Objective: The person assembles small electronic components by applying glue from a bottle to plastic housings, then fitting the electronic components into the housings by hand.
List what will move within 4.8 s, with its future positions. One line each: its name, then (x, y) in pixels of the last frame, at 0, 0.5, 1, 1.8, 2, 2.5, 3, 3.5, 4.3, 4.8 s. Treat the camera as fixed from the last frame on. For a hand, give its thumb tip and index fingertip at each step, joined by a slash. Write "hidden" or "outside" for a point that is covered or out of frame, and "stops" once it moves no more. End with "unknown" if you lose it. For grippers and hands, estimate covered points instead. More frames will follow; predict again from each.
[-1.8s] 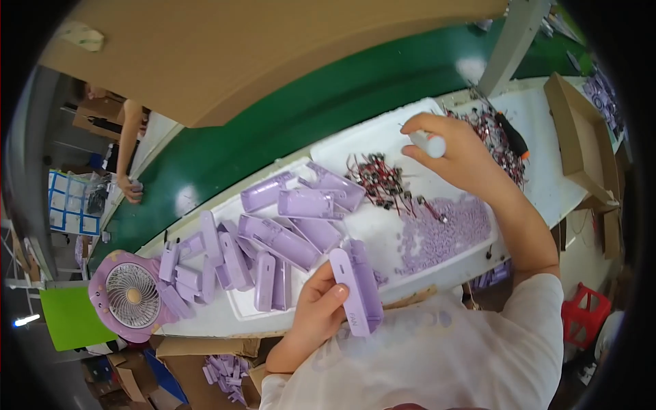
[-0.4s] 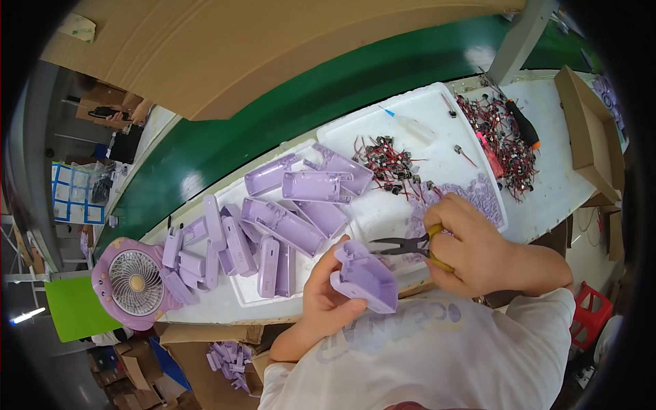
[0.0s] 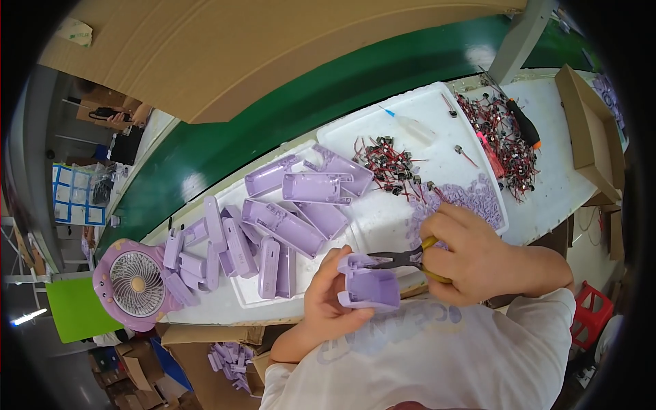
purple plastic housing: (369, 283) (370, 283) (369, 292) (373, 295) (374, 292) (369, 288) (367, 283) (369, 289) (344, 251) (334, 261)
yellow-handled pliers: (413, 258) (408, 262) (410, 264) (408, 264) (407, 262) (413, 254) (439, 181) (458, 137) stops
left hand: (369, 313)/(346, 248) (376, 308)/(350, 249) (380, 306)/(351, 262) (384, 304)/(360, 254) (383, 303)/(360, 252) (380, 310)/(351, 255) (373, 299)/(344, 254) (358, 252)/(389, 251) (339, 262)/(356, 230) (329, 277)/(337, 240)
right hand: (434, 274)/(443, 265) (432, 277)/(433, 266) (433, 270)/(441, 262) (440, 267)/(445, 260) (439, 266)/(445, 258) (434, 267)/(446, 258) (454, 198)/(463, 193) (404, 255)/(388, 244) (424, 229)/(415, 220) (416, 243)/(403, 235)

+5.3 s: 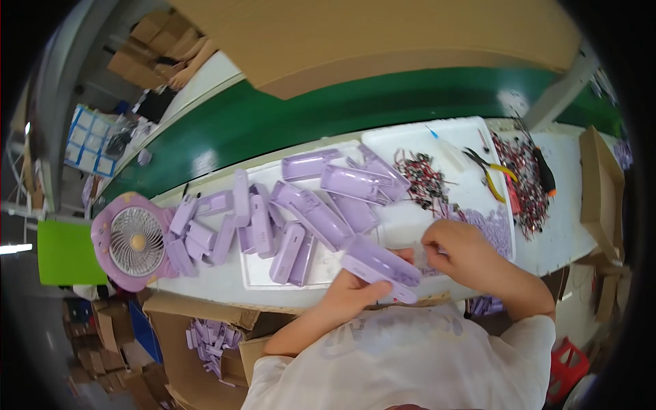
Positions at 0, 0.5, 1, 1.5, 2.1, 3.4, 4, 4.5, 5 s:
purple plastic housing: (380, 269) (393, 255) (367, 291) (349, 249) (393, 261) (354, 236) (365, 261) (355, 256) (366, 254)
left hand: (389, 285)/(399, 251) (395, 272)/(414, 240) (375, 309)/(382, 268) (351, 258)/(358, 228) (403, 271)/(406, 247) (331, 242)/(368, 219) (355, 268)/(382, 252) (348, 262)/(374, 246) (354, 260)/(383, 245)
right hand: (430, 254)/(431, 248) (441, 241)/(444, 232) (421, 278)/(423, 276) (434, 246)/(431, 239) (433, 232)/(434, 227) (408, 275)/(406, 268) (473, 268)/(491, 219) (456, 236)/(458, 209) (502, 279)/(507, 274)

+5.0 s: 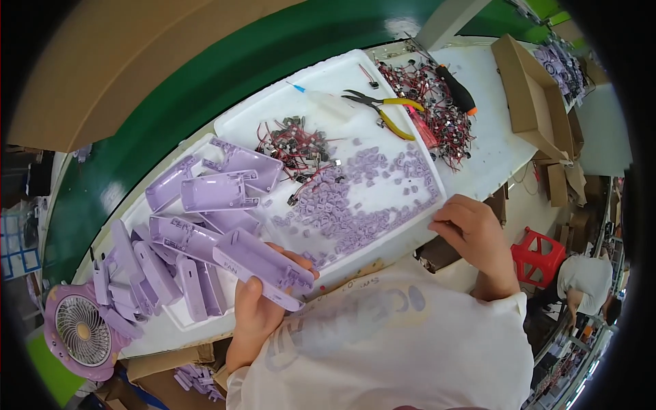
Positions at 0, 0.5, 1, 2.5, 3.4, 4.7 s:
purple plastic housing: (262, 269) (273, 265) (277, 260) (270, 262) (286, 238) (258, 264)
glue bottle with blue tip: (329, 104) (329, 104) (329, 104) (329, 104) (329, 104) (363, 175)
left hand: (249, 285)/(280, 247) (260, 279)/(291, 246) (266, 272)/(285, 238) (290, 275)/(268, 235) (299, 254)/(289, 227) (256, 285)/(259, 242)
right hand: (438, 225)/(443, 219) (408, 190)/(408, 186) (318, 240)/(318, 233) (323, 238)/(317, 229) (323, 231)/(326, 225) (334, 177)/(329, 180)

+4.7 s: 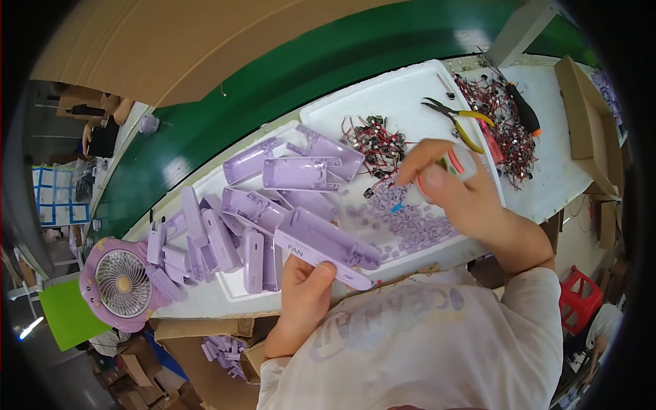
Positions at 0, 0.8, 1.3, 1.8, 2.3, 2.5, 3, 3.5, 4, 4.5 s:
purple plastic housing: (326, 247) (336, 248) (325, 249) (330, 250) (325, 261) (331, 255) (344, 257) (349, 242) (340, 234) (390, 37)
glue bottle with blue tip: (439, 176) (411, 235) (441, 106) (383, 101) stops
small component with red and black wires: (373, 189) (373, 189) (373, 189) (370, 190) (367, 188) (358, 216) (357, 211) (355, 206) (354, 200) hidden
left hand: (322, 264)/(329, 227) (335, 272)/(334, 230) (325, 271)/(315, 230) (302, 282)/(319, 235) (315, 254)/(326, 217) (318, 249)/(333, 216) (332, 253)/(343, 217) (325, 231)/(344, 206) (326, 225)/(346, 196) (295, 196)/(294, 153)
right hand: (414, 173)/(408, 176) (377, 264)/(378, 243) (419, 119)/(412, 104) (392, 185)/(391, 177) (381, 192)/(378, 187) (380, 219)/(371, 211) (365, 220)/(364, 217) (361, 212)/(354, 204) (385, 277)/(377, 266) (402, 48)/(403, 43)

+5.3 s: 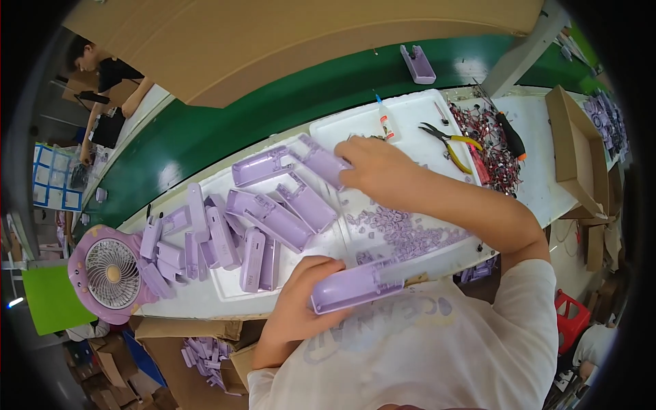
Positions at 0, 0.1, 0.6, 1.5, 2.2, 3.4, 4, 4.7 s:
glue bottle with blue tip: (386, 121) (386, 121) (386, 121) (386, 121) (386, 121) (386, 121) (386, 121) (412, 175)
purple plastic housing: (355, 286) (346, 290) (324, 271) (303, 255) (309, 248) (332, 275) (347, 235) (317, 238)
purple plastic housing: (324, 162) (304, 174) stops
left hand: (347, 307)/(341, 264) (344, 314)/(326, 259) (288, 282)/(314, 226) (307, 271)/(322, 225) (298, 260)/(335, 227) (365, 278)/(335, 231) (365, 252)/(345, 215) (304, 251)/(322, 214)
right hand: (356, 187)/(348, 178) (337, 198)/(328, 191) (344, 151)/(347, 148) (353, 203)/(356, 198) (365, 227)/(357, 226) (358, 248)/(357, 241) (395, 215)/(396, 209) (378, 192)/(378, 184)

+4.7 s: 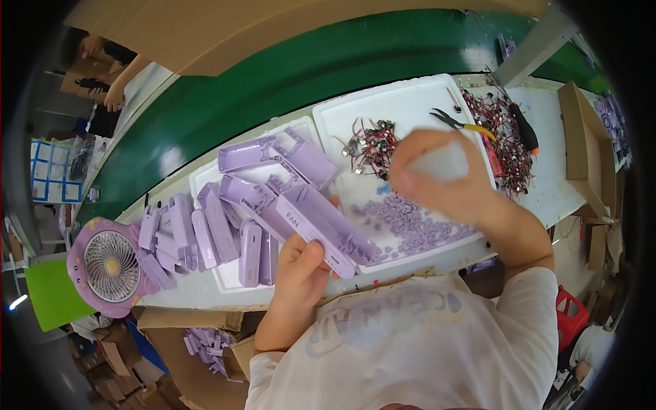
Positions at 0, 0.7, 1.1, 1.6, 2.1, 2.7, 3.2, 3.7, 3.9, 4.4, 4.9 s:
glue bottle with blue tip: (433, 167) (412, 221) (413, 223) (425, 82) (421, 97) (421, 97) (421, 97) (421, 97) (421, 97) (420, 102) (430, 217)
purple plastic housing: (324, 230) (323, 232) (323, 231) (301, 246) (316, 253) (337, 250) (343, 253) (352, 251) (356, 250) (337, 254) (341, 255)
small component with red and black wires: hidden hidden hidden hidden hidden (385, 210) (377, 213) (349, 246) hidden hidden hidden
left hand: (309, 243)/(329, 203) (317, 255)/(329, 207) (319, 255)/(329, 208) (319, 274)/(305, 220) (296, 260)/(295, 224) (339, 266)/(329, 211) (351, 276)/(333, 215) (371, 276)/(338, 231) (371, 274)/(339, 231) (333, 259)/(337, 220) (330, 258)/(341, 220)
right hand: (393, 183)/(393, 174) (372, 248)/(374, 238) (375, 250)/(375, 239) (433, 96)/(420, 86) (364, 211)/(368, 205) (359, 220)/(355, 210) (372, 217)/(366, 207) (356, 246)/(361, 238) (354, 240)/(364, 226) (434, 105)/(421, 92) (389, 229)/(389, 210)

